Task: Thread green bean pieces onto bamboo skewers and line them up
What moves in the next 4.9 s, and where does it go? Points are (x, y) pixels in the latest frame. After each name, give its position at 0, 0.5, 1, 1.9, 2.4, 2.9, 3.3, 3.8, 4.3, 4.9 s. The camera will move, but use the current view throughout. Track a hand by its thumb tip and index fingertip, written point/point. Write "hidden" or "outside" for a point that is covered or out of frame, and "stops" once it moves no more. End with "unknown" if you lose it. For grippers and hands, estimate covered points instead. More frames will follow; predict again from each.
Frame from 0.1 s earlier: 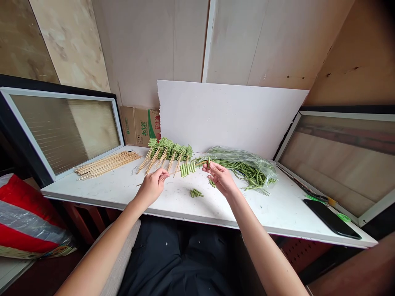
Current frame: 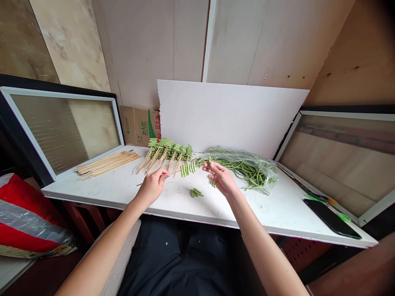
green bean piece: (209, 163) (208, 163) (208, 164) (198, 169) (196, 171) (192, 165) (194, 166) stops
green bean piece: hidden hidden hidden hidden hidden hidden (197, 191) (207, 166) stops
left hand: (166, 175)/(168, 177) (166, 175)/(167, 178) (165, 177)/(167, 180) (162, 178)/(168, 179) (160, 180)/(168, 180) (159, 175)/(164, 176) (161, 176)/(165, 176) stops
right hand: (211, 164)/(206, 165) (210, 163)/(206, 164) (209, 164)/(207, 168) (199, 169)/(200, 177) (195, 172)/(197, 174) (194, 184)/(195, 184) (194, 193)/(196, 192) (208, 167)/(205, 168) stops

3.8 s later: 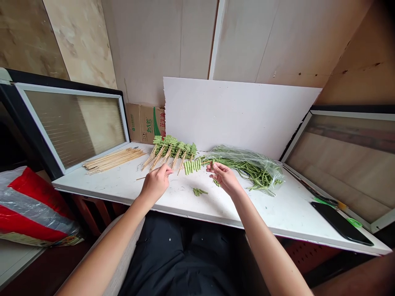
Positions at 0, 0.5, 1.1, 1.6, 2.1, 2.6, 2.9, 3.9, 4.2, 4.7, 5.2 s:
green bean piece: (212, 164) (212, 164) (212, 164) (213, 164) (212, 164) (212, 162) (210, 163) (198, 162) (199, 164) (201, 166) (203, 167)
green bean piece: hidden hidden hidden hidden hidden hidden hidden hidden (204, 192) (212, 164) (215, 161)
right hand: (213, 165)/(209, 166) (213, 165)/(210, 165) (214, 164)/(211, 164) (214, 164)/(212, 164) (214, 162)/(211, 164) (212, 163)/(210, 163) (211, 163)/(209, 165) (202, 178)/(202, 180) (203, 196)/(204, 193) (213, 166)/(211, 167) (218, 163)/(214, 164)

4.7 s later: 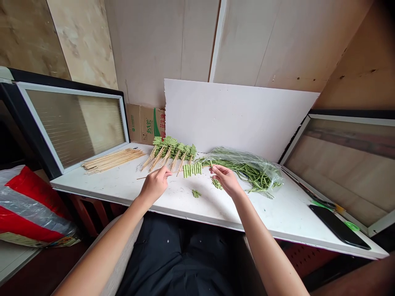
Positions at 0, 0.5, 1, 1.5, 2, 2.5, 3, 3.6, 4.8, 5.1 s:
green bean piece: (211, 165) (214, 163) (213, 163) (213, 163) (214, 163) (213, 163) (213, 163) (211, 166) (199, 163) (198, 163)
right hand: (213, 168)/(210, 169) (217, 165)/(213, 166) (215, 166)/(211, 167) (215, 166)/(210, 166) (214, 166)/(211, 167) (215, 165)/(212, 164) (214, 166)/(212, 164) (211, 166)/(211, 168) (204, 172)/(202, 175) (198, 188)/(199, 194)

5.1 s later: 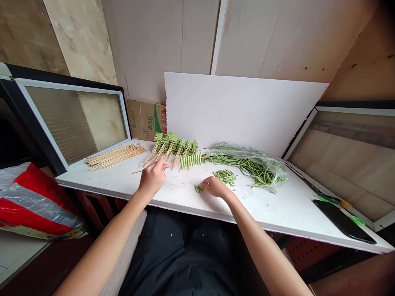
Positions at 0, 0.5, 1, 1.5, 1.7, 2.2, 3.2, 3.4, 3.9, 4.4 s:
green bean piece: (201, 187) (201, 180) (214, 160) (212, 161) (212, 161) (213, 161) (211, 160) (212, 160) (212, 161) (211, 163)
left hand: (160, 169)/(166, 168) (160, 169)/(167, 169) (163, 171)/(170, 171) (164, 171)/(170, 171) (164, 171)/(170, 171) (164, 171)/(170, 171) (163, 172)/(170, 172) stops
right hand: (201, 184)/(201, 189) (201, 180)/(202, 183) (216, 161)/(211, 162) (213, 161)/(209, 162) (214, 161)/(209, 162) (214, 160)/(209, 162) (212, 160)/(208, 163) (213, 160)/(210, 161) (213, 160)/(210, 165) (212, 161)/(210, 165)

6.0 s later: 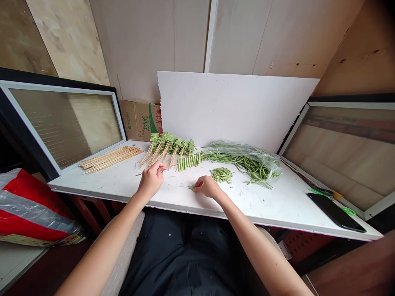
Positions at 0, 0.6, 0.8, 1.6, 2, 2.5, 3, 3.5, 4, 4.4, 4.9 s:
green bean piece: (196, 187) (207, 163) (208, 162) (206, 162) (205, 162) (202, 163) (200, 164) (203, 161) (199, 160) stops
left hand: (162, 167)/(165, 170) (163, 169)/(165, 171) (163, 169)/(167, 172) (161, 170)/(166, 171) (158, 172)/(165, 172) (154, 172)/(164, 171) (157, 173)/(165, 172) (160, 169)/(165, 171) stops
right hand: (193, 191)/(196, 189) (209, 162)/(205, 163) (211, 160)/(207, 161) (208, 161)/(206, 162) (207, 161)/(205, 163) (203, 162)/(203, 166) (202, 163)/(201, 166) (206, 161)/(203, 161) (193, 184)/(192, 185) (192, 189)/(191, 187) (195, 183)/(192, 184)

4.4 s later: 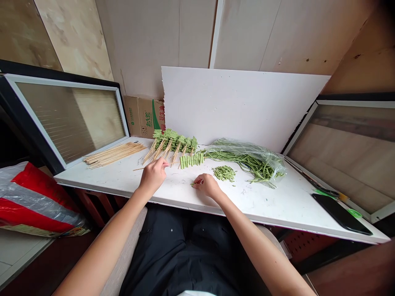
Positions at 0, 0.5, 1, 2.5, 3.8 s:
green bean piece: (195, 183) (195, 181) (201, 172) (208, 161) (206, 161)
right hand: (195, 186)/(194, 184) (198, 181)/(195, 181) (200, 171)/(200, 173) (211, 159)/(207, 160) (206, 161)/(209, 168)

